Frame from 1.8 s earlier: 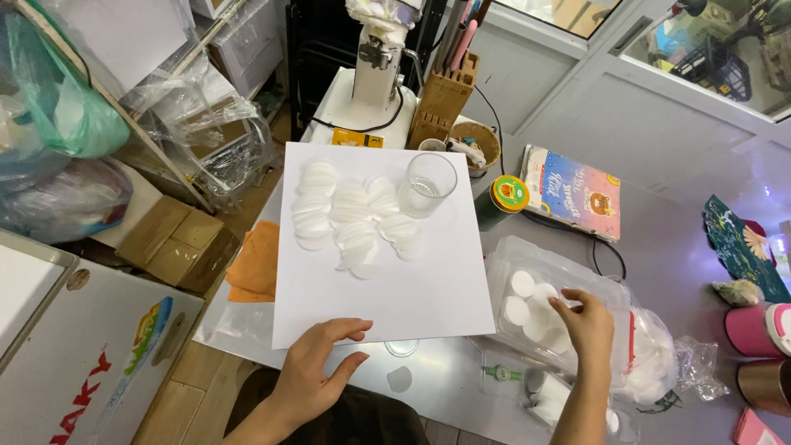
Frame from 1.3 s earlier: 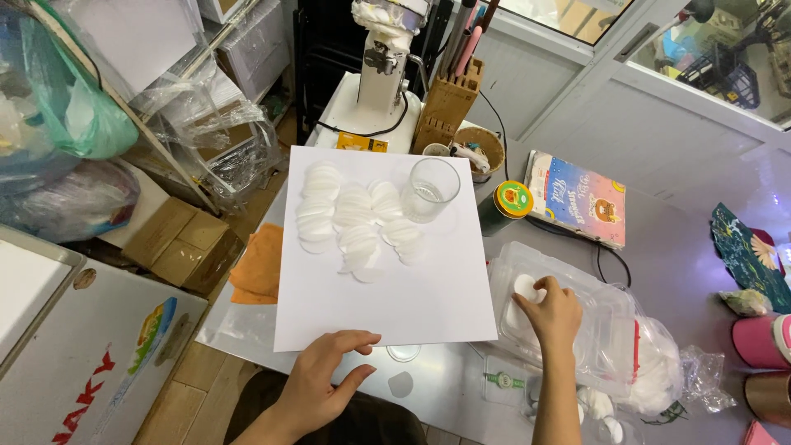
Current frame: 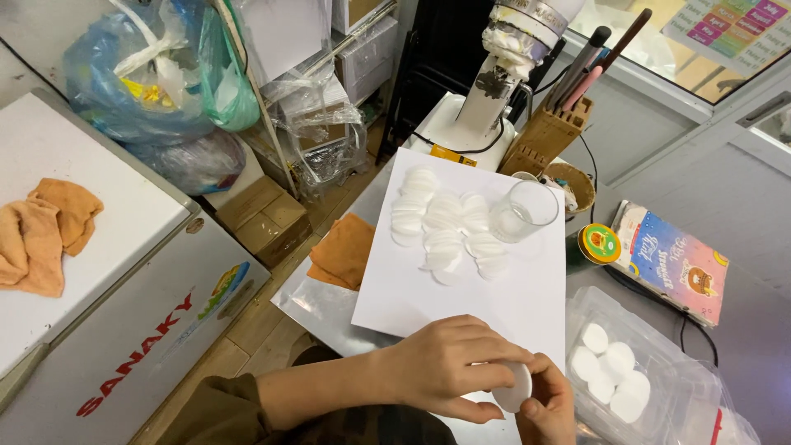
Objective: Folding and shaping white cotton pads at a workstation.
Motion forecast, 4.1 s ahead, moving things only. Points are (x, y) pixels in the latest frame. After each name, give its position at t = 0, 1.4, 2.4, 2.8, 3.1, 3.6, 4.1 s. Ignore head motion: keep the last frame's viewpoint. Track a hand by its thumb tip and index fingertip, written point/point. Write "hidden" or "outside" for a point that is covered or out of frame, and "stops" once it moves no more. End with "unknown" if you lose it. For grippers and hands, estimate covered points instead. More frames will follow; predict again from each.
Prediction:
round white cotton pad: (513, 387) (501, 386) (491, 361) (468, 357) (466, 356) (468, 348) (462, 353)
left hand: (497, 410)/(498, 382) (482, 407)/(469, 389) (477, 361)/(462, 346) (476, 365)/(486, 336) (466, 348)/(456, 320) (456, 342)/(439, 326) (455, 350)/(460, 328)
right hand: (527, 402)/(519, 374) (518, 400)/(503, 368) (490, 366)/(490, 354) (476, 363)/(477, 359) (468, 366)/(469, 356) (467, 363)/(475, 342) (467, 353)/(473, 346)

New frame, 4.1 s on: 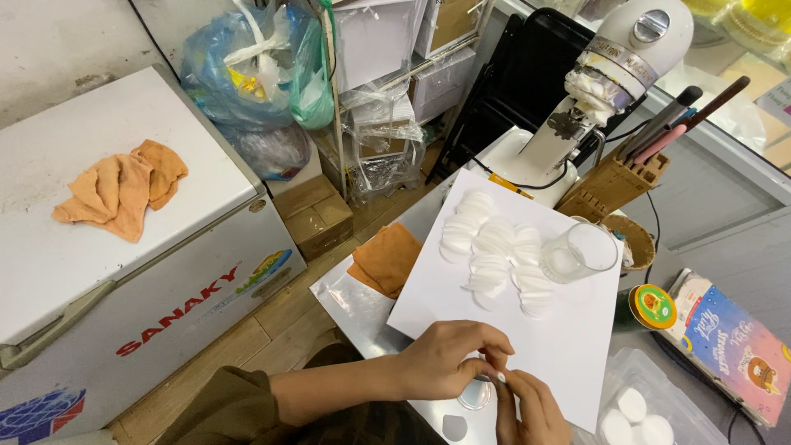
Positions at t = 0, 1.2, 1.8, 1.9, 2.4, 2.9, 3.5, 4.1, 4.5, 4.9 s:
left hand: (495, 370)/(505, 348) (490, 366)/(490, 355) (491, 361)/(487, 354) (476, 356)/(487, 352) (483, 352)/(486, 351) (486, 353)/(484, 352) (483, 351)/(485, 343) (479, 348)/(482, 342) (488, 358)/(494, 348) (485, 362)/(491, 343)
right hand: (499, 380)/(506, 373) (499, 382)/(506, 379) (502, 381)/(510, 378) (500, 383)/(509, 376) (498, 384)/(508, 380) (505, 385)/(513, 388) (504, 382)/(510, 377) (506, 383)/(511, 378) (496, 381)/(501, 375) (491, 374)/(497, 369)

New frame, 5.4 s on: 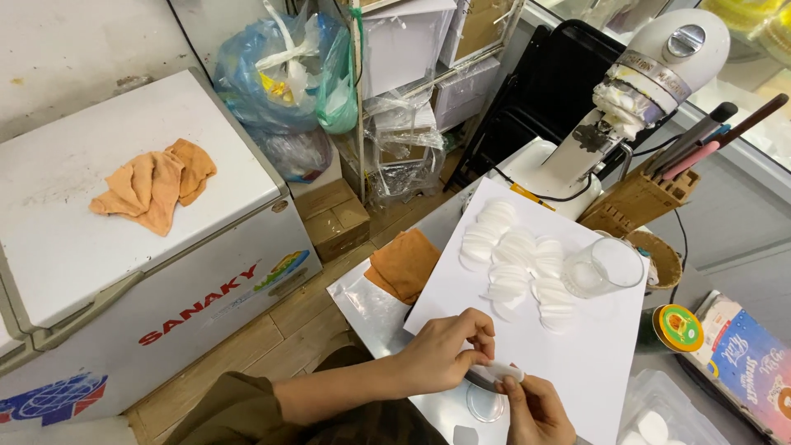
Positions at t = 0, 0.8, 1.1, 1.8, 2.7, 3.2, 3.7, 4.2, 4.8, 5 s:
round white cotton pad: (499, 372) (483, 356) (471, 265) hidden (485, 252) stops
round white cotton pad: hidden hidden hidden hidden outside outside outside (532, 440) (538, 430) (542, 412)
left hand: (483, 355)/(486, 334) (474, 343)/(480, 344) (459, 277)/(459, 276) (479, 269)/(503, 247) (467, 314)/(482, 293) (473, 327)/(490, 307) outside/(608, 427) (537, 432)/(560, 438) outside/(528, 423) (529, 434)/(528, 407)
right hand: (509, 382)/(511, 374) (505, 370)/(507, 345) (507, 379)/(509, 357) (499, 393)/(499, 375) outside outside outside (561, 439)/(510, 399) outside/(536, 408) (547, 444)/(546, 407)

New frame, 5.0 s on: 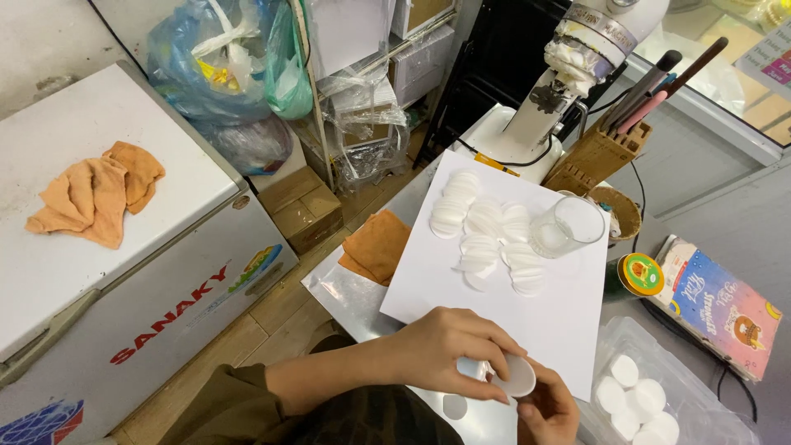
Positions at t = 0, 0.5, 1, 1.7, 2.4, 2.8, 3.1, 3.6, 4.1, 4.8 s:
round white cotton pad: (514, 376) (507, 368) (504, 365) (482, 353) (488, 350) (490, 344) (497, 347) (483, 352) stops
left hand: (498, 402)/(496, 376) (500, 362)/(494, 343) (497, 363)/(486, 340) (485, 358)/(502, 321) (478, 349)/(470, 314) (483, 347)/(486, 317) (483, 347)/(471, 308) (476, 344)/(453, 319) (474, 349)/(459, 329) (481, 346)/(469, 318)
right hand: (523, 405)/(520, 370) (506, 376)/(509, 359) (503, 371)/(504, 358) (481, 357)/(484, 358) (485, 359)/(485, 350) (496, 351)/(498, 346) (496, 354)/(501, 347) (480, 359)/(488, 354) stops

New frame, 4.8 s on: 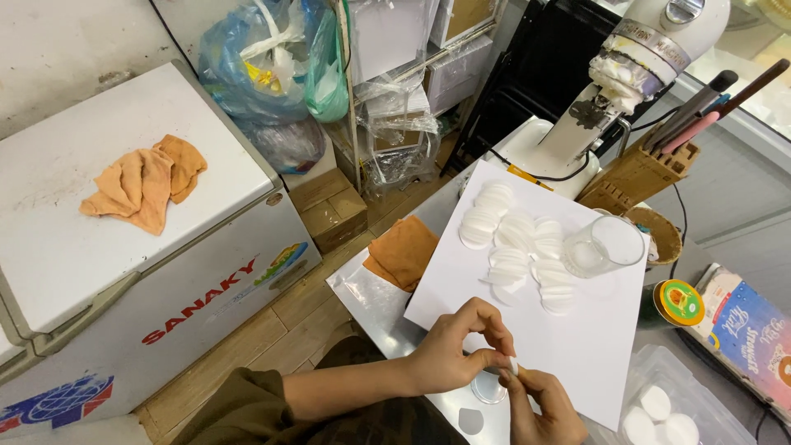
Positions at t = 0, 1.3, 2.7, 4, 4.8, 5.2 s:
round white cotton pad: (510, 366) (509, 366) (507, 364) (516, 360) (506, 344) (507, 338)
left hand: (506, 359)/(496, 330) (485, 348)/(484, 339) (483, 344)/(491, 330) (500, 343)/(498, 327) (496, 347)/(505, 324) (483, 350)/(501, 341)
right hand: (506, 373)/(513, 372) (504, 372)/(513, 371) (515, 374)/(518, 370) (510, 363)/(517, 362) (513, 351)/(519, 343) (510, 352)/(521, 335)

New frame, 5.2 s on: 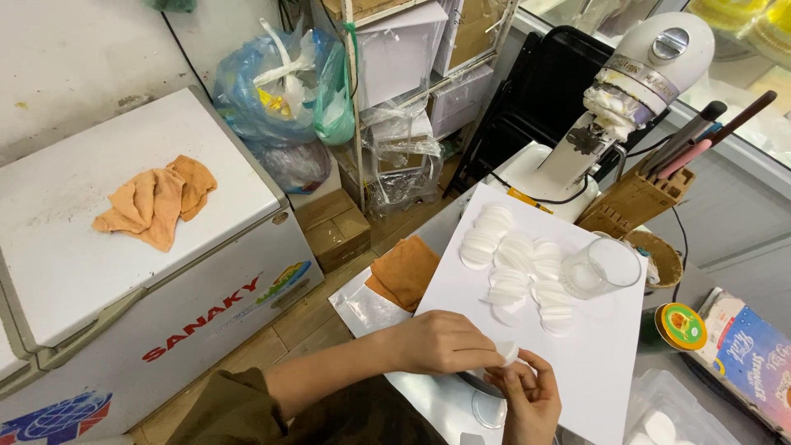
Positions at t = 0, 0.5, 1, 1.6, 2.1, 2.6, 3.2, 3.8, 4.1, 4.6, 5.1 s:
round white cotton pad: (504, 354) (493, 337) (479, 343) (479, 281) (485, 254) stops
round white cotton pad: hidden hidden hidden hidden hidden outside outside outside (549, 404) (536, 409) (534, 400)
left hand: (479, 365)/(497, 355) (481, 331)/(494, 326) (461, 358)/(482, 323) (460, 291)/(468, 286) (467, 304)/(461, 292) (462, 313)/(456, 309) (464, 324)/(459, 319) (533, 435)/(536, 403) (532, 405)/(536, 390) (523, 430)/(510, 401) (519, 419)/(507, 390)
right hand: (509, 369)/(520, 352) (483, 365)/(503, 336) (482, 368)/(503, 340) (474, 369)/(483, 349) (506, 438)/(509, 429) outside outside outside (566, 410)/(568, 410) (550, 431)/(537, 405) (552, 424)/(537, 404)

